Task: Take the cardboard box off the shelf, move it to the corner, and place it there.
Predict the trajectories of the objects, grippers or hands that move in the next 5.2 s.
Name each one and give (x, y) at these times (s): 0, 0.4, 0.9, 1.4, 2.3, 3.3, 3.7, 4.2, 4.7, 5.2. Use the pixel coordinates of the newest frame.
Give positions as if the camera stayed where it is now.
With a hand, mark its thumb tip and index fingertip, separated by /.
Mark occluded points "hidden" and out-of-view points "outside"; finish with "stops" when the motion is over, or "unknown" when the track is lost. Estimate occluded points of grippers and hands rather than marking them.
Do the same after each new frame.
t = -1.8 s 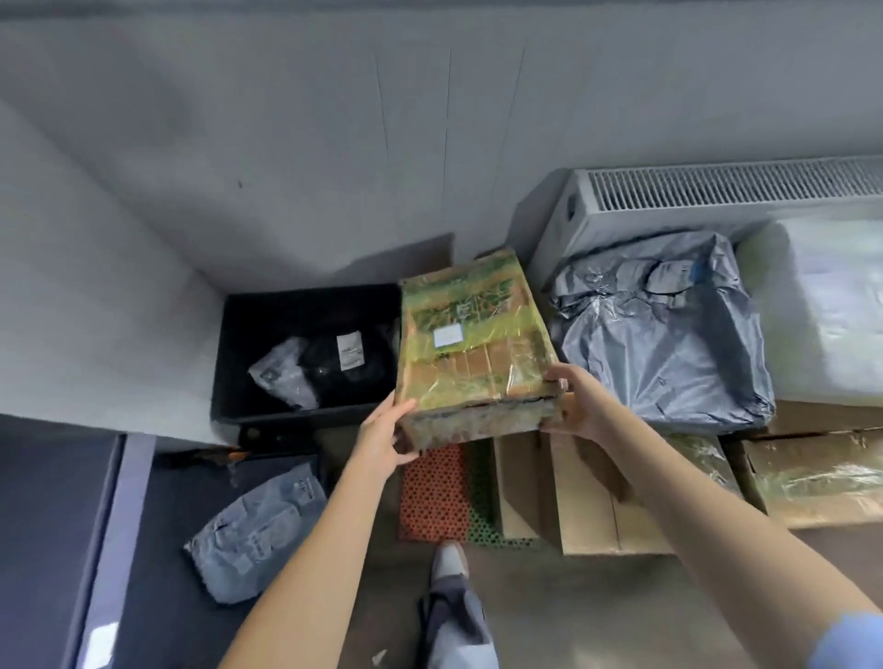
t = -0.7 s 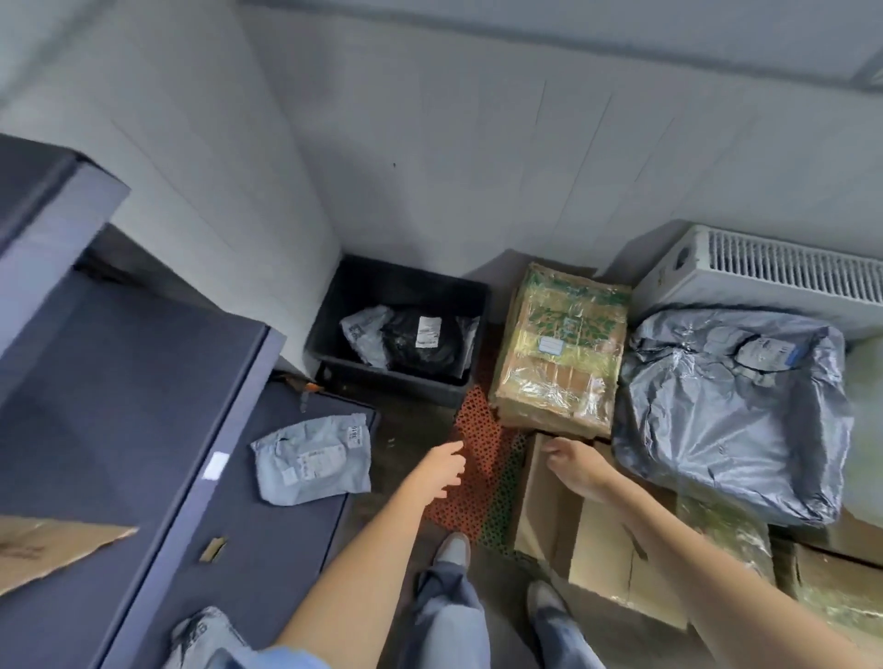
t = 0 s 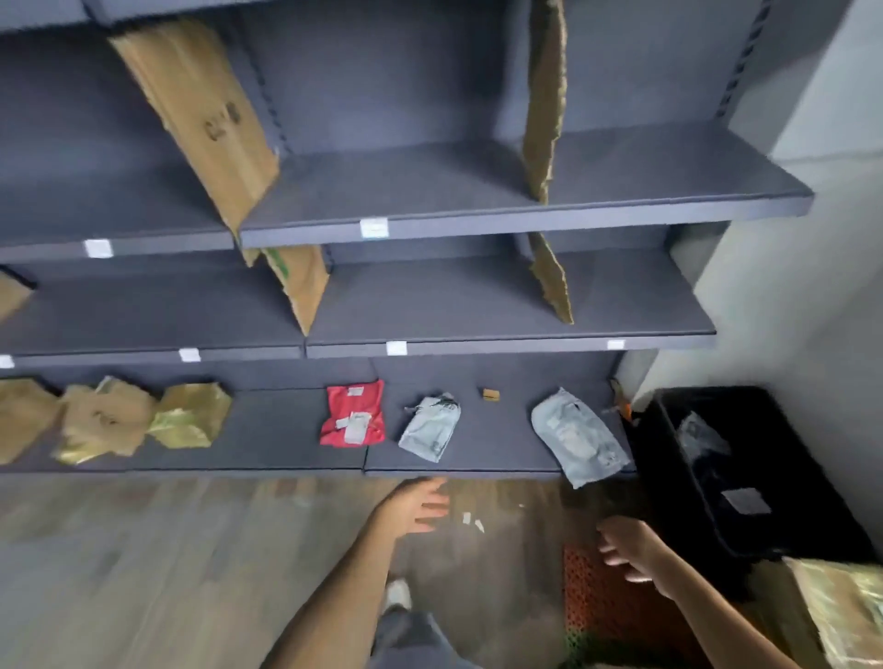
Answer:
cardboard box wrapped in yellow tape: (190, 414) (190, 414) (190, 414) (190, 414) (181, 413) (11, 488) (180, 604) outside outside hidden
left hand: (440, 482)/(449, 485) (152, 554)/(174, 543) outside outside (114, 497)/(124, 489) outside/(22, 484) (145, 642)/(199, 594) outside outside outside
right hand: (605, 533)/(596, 545) (349, 503)/(355, 514) (55, 528)/(47, 538) (98, 426)/(90, 427) (172, 427)/(180, 408) (12, 534)/(23, 490) (176, 658)/(222, 593) outside outside outside

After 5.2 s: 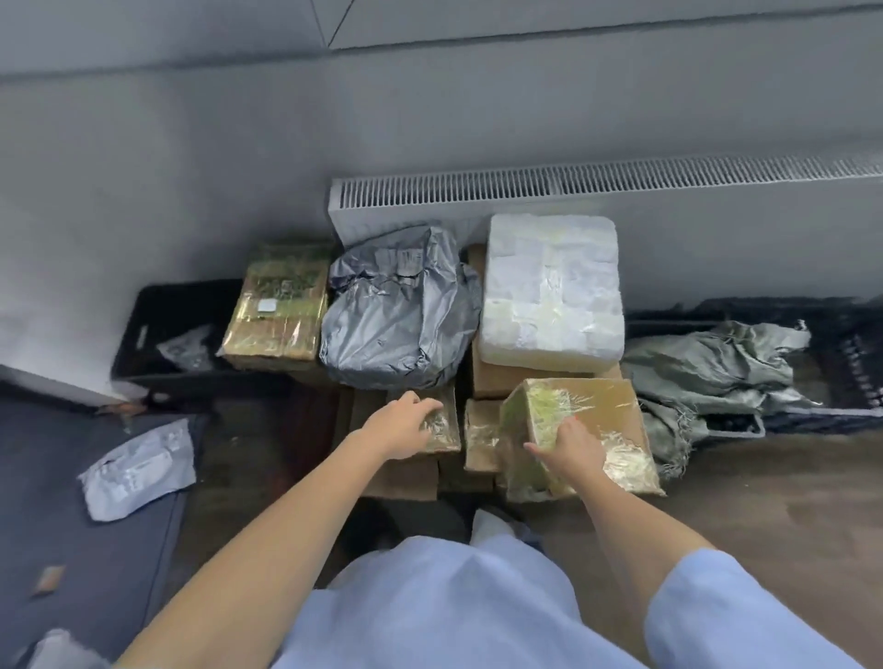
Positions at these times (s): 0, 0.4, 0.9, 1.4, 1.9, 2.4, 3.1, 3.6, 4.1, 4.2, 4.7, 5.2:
cardboard box wrapped in yellow tape: (579, 437) (580, 422) (580, 473) stops
left hand: (430, 425)/(442, 397) (461, 447)/(461, 425) (342, 563)/(340, 541) outside unknown
right hand: (523, 439)/(564, 428) (533, 434)/(559, 438) (414, 457)/(408, 434) outside outside unknown

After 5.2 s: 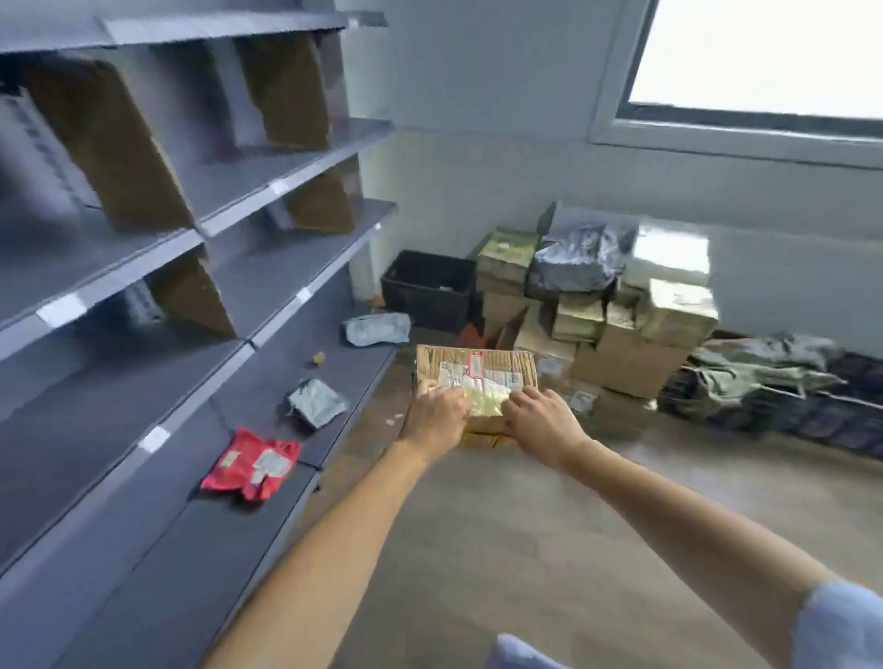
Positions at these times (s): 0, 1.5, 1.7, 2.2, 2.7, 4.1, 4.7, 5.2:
small taped cardboard box: (476, 390) (695, 276) stops
left hand: (458, 402)/(464, 408) (631, 251)/(630, 257) (650, 264)/(648, 271) (622, 269)/(620, 277) (575, 403)/(564, 408) unknown
right hand: (510, 424)/(507, 411) (721, 275)/(711, 271) (724, 283)/(711, 279) (661, 265)/(659, 266) (572, 319)/(558, 325) outside unknown

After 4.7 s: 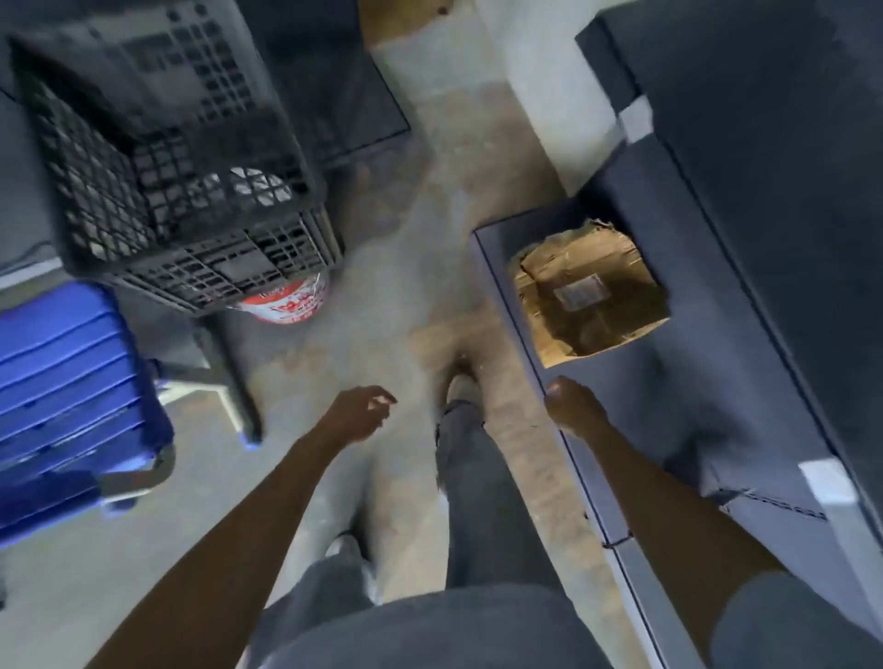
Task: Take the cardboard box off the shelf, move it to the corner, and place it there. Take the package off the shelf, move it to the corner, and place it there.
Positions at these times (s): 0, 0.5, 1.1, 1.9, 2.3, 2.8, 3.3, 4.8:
crushed brown cardboard box: (588, 292) (588, 290) (512, 359) outside hidden hidden hidden outside
left hand: (380, 406)/(390, 405) (418, 327)/(424, 330) (462, 361)/(499, 318) outside unknown
right hand: (550, 395)/(550, 389) (524, 308)/(536, 299) (502, 382)/(501, 363) unknown

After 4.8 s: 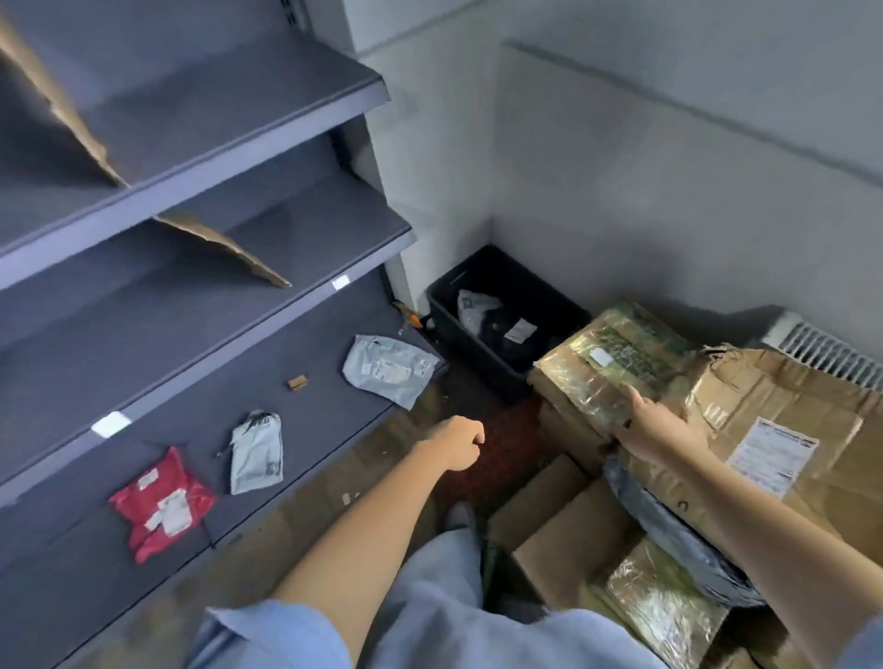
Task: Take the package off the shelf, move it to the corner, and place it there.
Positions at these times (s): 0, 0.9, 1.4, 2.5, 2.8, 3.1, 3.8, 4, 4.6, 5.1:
large gray mailer bag: (390, 368) (390, 368) (402, 373) (625, 353) (590, 347) stops
small light gray mailer bag: (257, 452) (257, 452) (257, 452) (257, 452) (257, 452) (257, 452) (263, 453) (280, 452) (523, 340) (596, 376)
left hand: (472, 440)/(481, 439) (397, 400)/(400, 400) (415, 394)/(415, 390) (512, 358)/(522, 355) (443, 404)/(452, 406) (365, 434)/(373, 435) (259, 475)/(257, 485) (270, 479)/(274, 481) (435, 375)/(443, 371) (407, 442)/(415, 443)
right hand: (618, 418)/(624, 376) (481, 430)/(476, 426) (462, 430)/(462, 433) (597, 390)/(591, 399) (558, 383)/(538, 387) (430, 413)/(425, 421) (265, 478)/(277, 475) (294, 463)/(300, 473) (512, 381)/(514, 377) (560, 413)/(567, 423)

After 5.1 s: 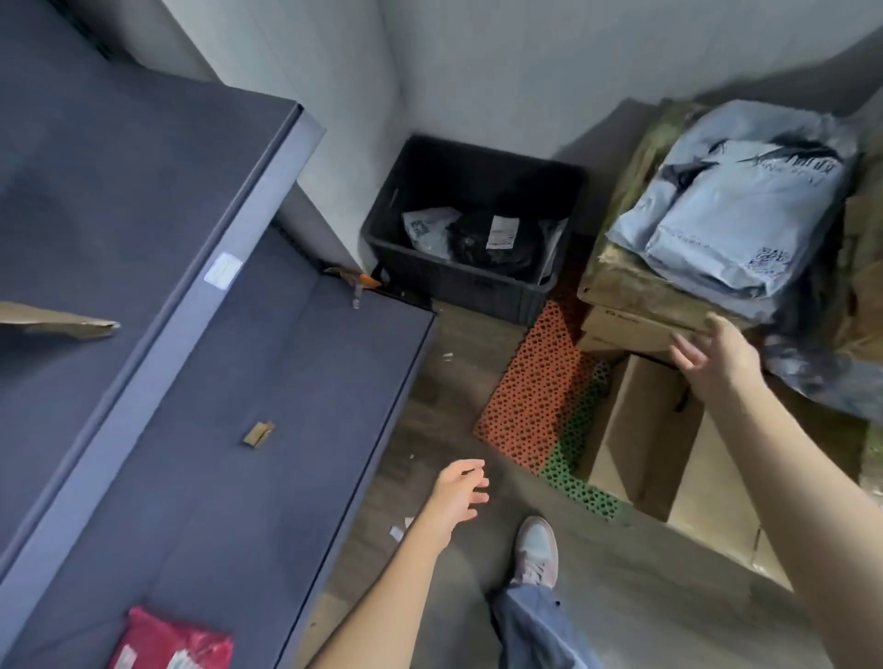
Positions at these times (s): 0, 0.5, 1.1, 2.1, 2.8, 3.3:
red mailer bag: (170, 644) (170, 644) outside outside (739, 587) outside
left hand: (479, 474)/(487, 464) outside/(311, 663) outside outside outside/(494, 613) (625, 258)/(643, 265)
right hand: (701, 316)/(701, 324) (363, 649)/(365, 640) outside outside outside outside

